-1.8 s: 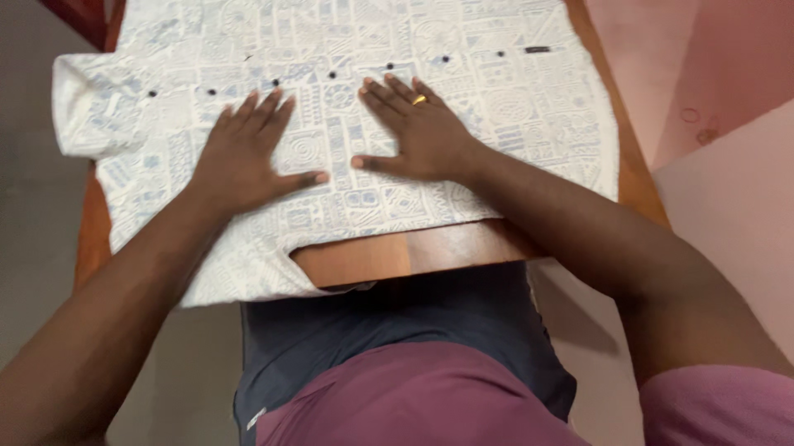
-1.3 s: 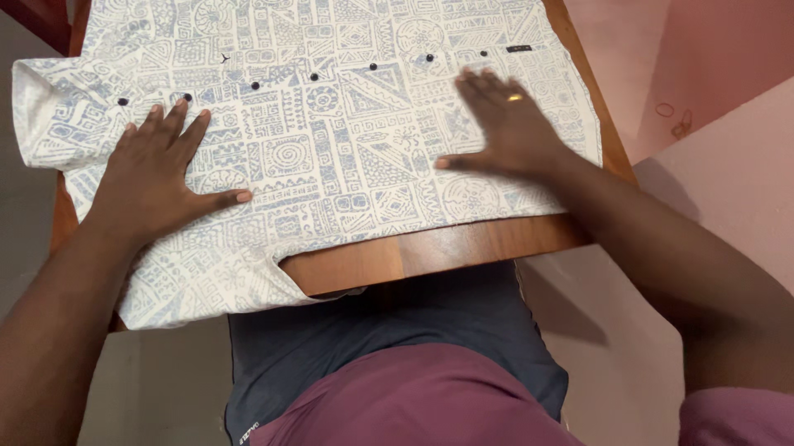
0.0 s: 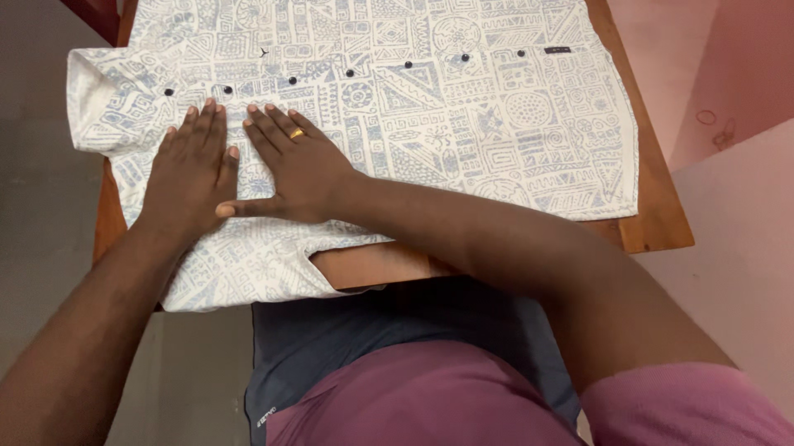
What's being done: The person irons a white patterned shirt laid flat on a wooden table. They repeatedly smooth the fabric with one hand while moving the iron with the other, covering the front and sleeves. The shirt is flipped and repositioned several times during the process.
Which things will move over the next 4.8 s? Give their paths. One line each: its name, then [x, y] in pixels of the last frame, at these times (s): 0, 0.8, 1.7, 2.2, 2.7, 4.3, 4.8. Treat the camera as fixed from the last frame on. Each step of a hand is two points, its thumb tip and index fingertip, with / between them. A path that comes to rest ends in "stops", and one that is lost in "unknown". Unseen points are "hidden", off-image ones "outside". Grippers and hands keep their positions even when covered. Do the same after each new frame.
white and blue electric iron: hidden hidden hidden hidden outside outside [218, 127]
left hand: [233, 151]/[217, 107] [246, 154]/[210, 107] [246, 159]/[210, 109] [287, 38]/outside [294, 26]/[277, 2] unknown
right hand: [228, 216]/[250, 117] [370, 150]/[396, 81] [558, 104]/[605, 53] outside outside [254, 51]/[227, 23] [229, 109]/[188, 81]

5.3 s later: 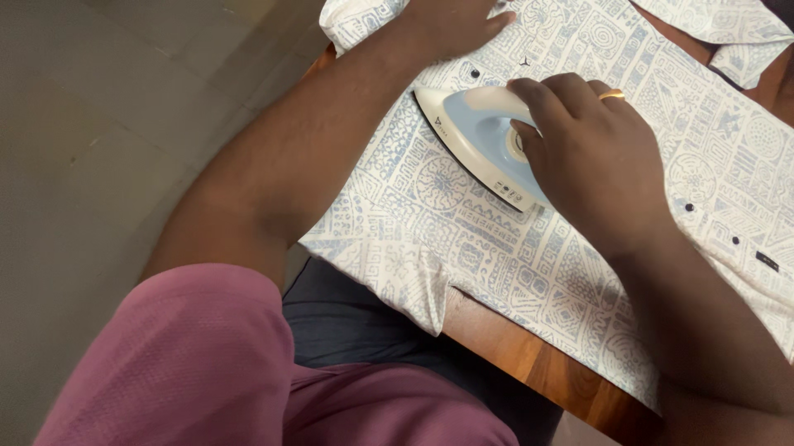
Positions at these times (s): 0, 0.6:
white and blue electric iron: [499, 145] [500, 162]
right hand: [512, 131]/[514, 85] [485, 161]/[497, 121]

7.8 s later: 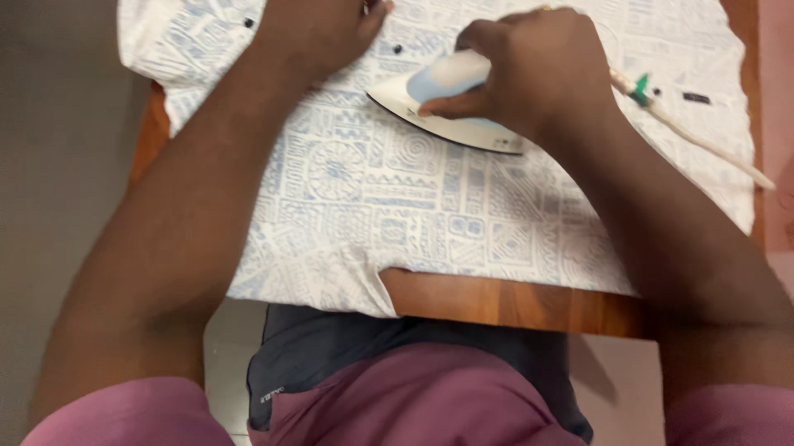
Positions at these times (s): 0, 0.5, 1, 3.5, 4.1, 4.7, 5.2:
white and blue electric iron: [475, 102] [460, 96] [474, 99] [626, 164] [611, 171] [621, 176] [624, 182]
right hand: [434, 112]/[470, 48] [428, 109]/[450, 44] [438, 107]/[458, 51] [594, 157]/[635, 127] [564, 175]/[607, 134] [583, 176]/[623, 134] [589, 181]/[628, 142]

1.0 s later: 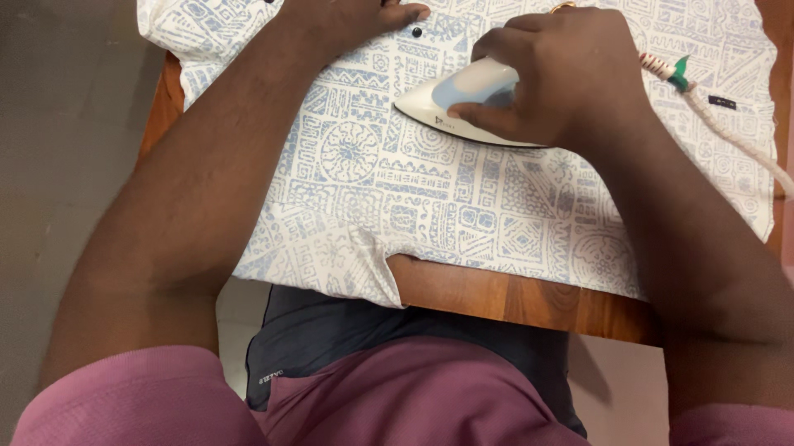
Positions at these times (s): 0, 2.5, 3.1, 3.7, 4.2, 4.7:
white and blue electric iron: [499, 102] [651, 176] [634, 182] [643, 188] [645, 194] [644, 196]
right hand: [461, 107]/[487, 51] [617, 167]/[662, 139] [586, 183]/[633, 144] [604, 186]/[649, 146] [610, 191]/[652, 154] [608, 193]/[653, 157]

